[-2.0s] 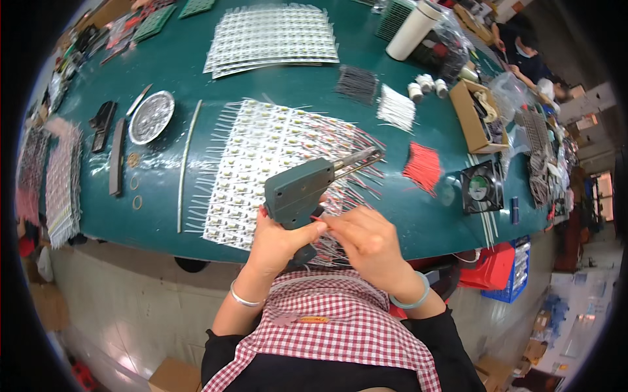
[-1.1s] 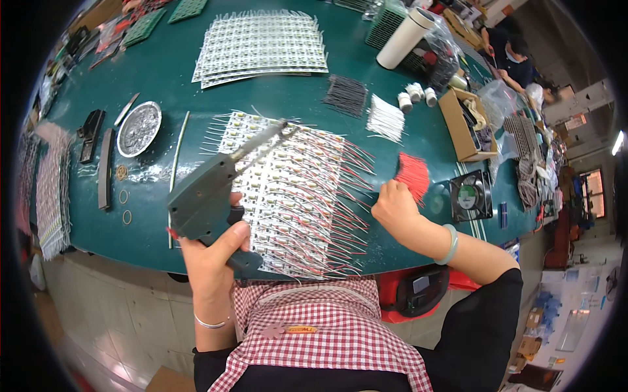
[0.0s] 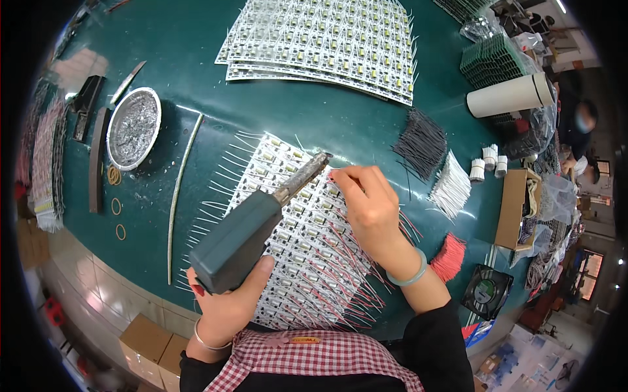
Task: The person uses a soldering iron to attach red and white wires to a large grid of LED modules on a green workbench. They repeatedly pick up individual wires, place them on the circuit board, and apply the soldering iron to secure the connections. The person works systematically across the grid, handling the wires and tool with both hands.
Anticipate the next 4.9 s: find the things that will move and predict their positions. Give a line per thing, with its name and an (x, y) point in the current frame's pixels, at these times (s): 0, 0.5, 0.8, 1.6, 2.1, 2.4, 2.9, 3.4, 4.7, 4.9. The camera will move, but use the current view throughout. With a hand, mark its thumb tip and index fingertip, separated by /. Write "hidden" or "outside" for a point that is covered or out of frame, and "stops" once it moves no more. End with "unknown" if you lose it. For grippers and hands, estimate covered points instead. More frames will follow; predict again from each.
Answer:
dark green soldering gun: (249, 227) (271, 234) (271, 236) (276, 235) (258, 244) (253, 249) (263, 252) (269, 251) (259, 266) (262, 267)
small bunch of red wires: (351, 179) (351, 179) (350, 179) (350, 180) (348, 180) (343, 180) (338, 186) (337, 186) (330, 199) (330, 199)
left hand: (266, 264)/(248, 236) (278, 256)/(269, 244) (278, 257)/(267, 243) (278, 257)/(267, 249) (268, 264)/(263, 245) (266, 267)/(258, 250) (267, 272)/(259, 259) (270, 271)/(259, 265) (264, 283)/(255, 274) (265, 284)/(254, 276)
right hand: (346, 190)/(341, 172) (345, 192)/(340, 173) (344, 193)/(339, 173) (344, 193)/(338, 171) (343, 193)/(338, 173) (344, 199)/(339, 179) (338, 207)/(331, 187) (339, 206)/(331, 186) (332, 221)/(324, 200) (332, 221)/(324, 199)

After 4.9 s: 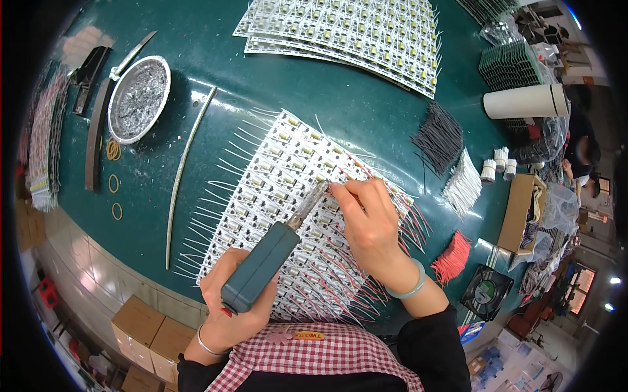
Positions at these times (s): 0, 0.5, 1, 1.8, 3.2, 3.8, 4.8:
dark green soldering gun: (270, 255) (256, 259) (269, 254) (237, 252) (245, 267) (232, 270) (252, 277)
small bunch of red wires: (345, 186) (345, 186) (346, 186) (346, 187) (344, 205) (341, 212) (333, 213)
left hand: (271, 273)/(261, 264) (263, 278)/(258, 265) (269, 273)/(263, 265) (255, 282)/(237, 249) (256, 285)/(248, 274) (247, 287)/(236, 271) (253, 293)/(247, 287)
right hand: (345, 210)/(339, 185) (345, 207)/(339, 186) (346, 207)/(339, 185) (343, 206)/(340, 188) (337, 219)/(332, 198) (342, 232)/(336, 212) (334, 232)/(325, 213)

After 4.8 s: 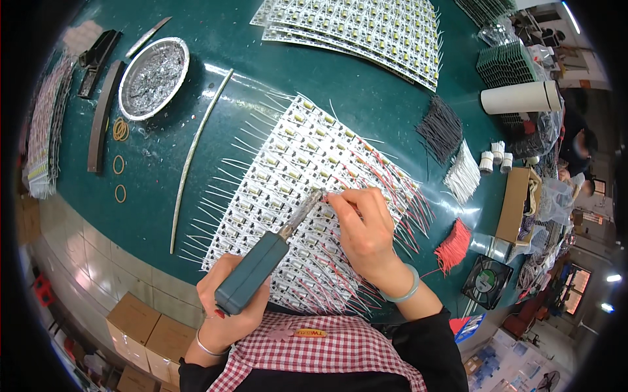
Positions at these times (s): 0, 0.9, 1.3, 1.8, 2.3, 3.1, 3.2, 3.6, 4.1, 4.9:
dark green soldering gun: (261, 261) (242, 268) (250, 270) (255, 270) (241, 278) (236, 279) (239, 278) (245, 277) (241, 278) (228, 283)
small bunch of red wires: (342, 195) (336, 208) (335, 208) (335, 207) (335, 208) (326, 225) (326, 222) (325, 219) (325, 219) (325, 232)
left hand: (262, 278)/(257, 270) (253, 288)/(246, 274) (254, 290)/(247, 278) (256, 288)/(249, 281) (249, 296)/(240, 282) (244, 299)/(236, 287) (245, 298)/(238, 287) (248, 294)/(243, 286) (246, 294)/(238, 285) (240, 304)/(232, 288)
right hand: (343, 215)/(336, 194) (337, 228)/(330, 211) (335, 225)/(327, 207) (334, 227)/(327, 206) (333, 224)/(327, 205) (328, 238)/(320, 226) (327, 237)/(319, 223) (327, 237)/(317, 221) (324, 238)/(317, 220) (332, 246)/(327, 236)

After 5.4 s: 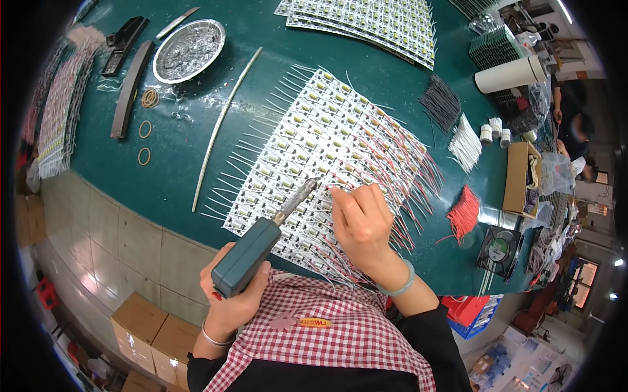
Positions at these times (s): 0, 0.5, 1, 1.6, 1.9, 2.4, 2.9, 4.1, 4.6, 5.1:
dark green soldering gun: (255, 246) (264, 245) (266, 246) (256, 248) (264, 244) (223, 237) (78, 169) (257, 245) (250, 246) (258, 244)
left hand: (263, 269)/(257, 256) (269, 263)/(262, 255) (269, 262)/(263, 259) (263, 267)/(258, 255) (268, 261)/(262, 256) (244, 259)/(230, 242) (118, 159)/(97, 142) (264, 264)/(259, 256) (259, 265)/(255, 255) (264, 262)/(260, 255)

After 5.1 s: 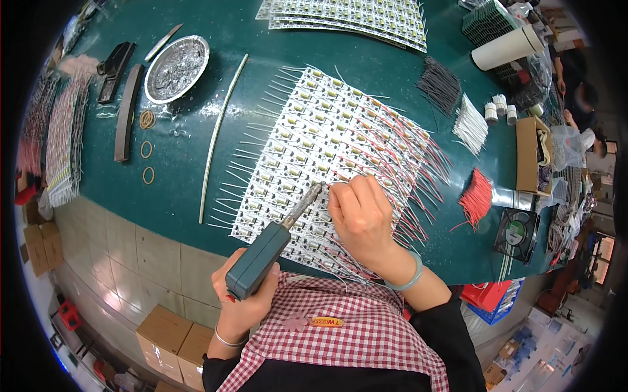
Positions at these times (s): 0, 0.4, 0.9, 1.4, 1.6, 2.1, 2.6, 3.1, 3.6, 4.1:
dark green soldering gun: (266, 249) (86, 247) (161, 228) (231, 258) (246, 261) (261, 261) (256, 263) (174, 223) (117, 184) (134, 202)
small bunch of red wires: (332, 184) (334, 183) (350, 196) (332, 202) (325, 198) (324, 196) (325, 195) hidden hidden hidden
left hand: (274, 266)/(268, 260) (111, 226)/(97, 219) (189, 245)/(171, 226) (252, 277)/(237, 260) (263, 281)/(253, 268) (271, 281)/(265, 270) (269, 279)/(263, 269) (199, 239)/(176, 225) (140, 184)/(132, 175) (159, 207)/(149, 199)
right hand: (339, 194)/(338, 192) (340, 194)/(340, 193) (365, 216)/(357, 194) (340, 206)/(340, 204) (334, 202)/(334, 201) (331, 201)/(333, 200) (330, 199)/(333, 200) (329, 200)/(333, 200) (456, 233)/(458, 233) (463, 214)/(467, 214)

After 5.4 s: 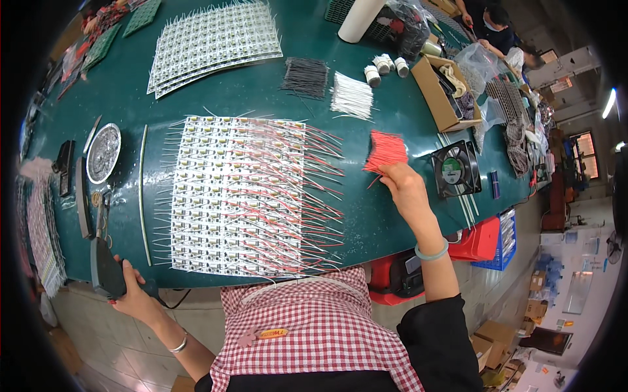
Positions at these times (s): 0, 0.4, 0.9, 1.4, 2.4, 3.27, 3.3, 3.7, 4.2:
dark green soldering gun: (107, 263) (107, 259) (107, 258) (107, 262) (108, 272) (114, 284) stops
left hand: (125, 262)/(117, 256) (124, 258)/(116, 254) (124, 258)/(117, 253) (124, 259)/(117, 254) (123, 269)/(116, 264) (132, 281)/(120, 277) (132, 282)/(120, 278) (135, 281)/(120, 277) (136, 285)/(123, 280)
right hand: (383, 179)/(384, 168) (383, 173)/(386, 170) (392, 171)/(391, 166) (399, 181)/(391, 177) (388, 184)/(383, 184) (375, 191)/(374, 187) (376, 191)/(375, 186) (374, 179)/(371, 175) (373, 184)/(370, 176)

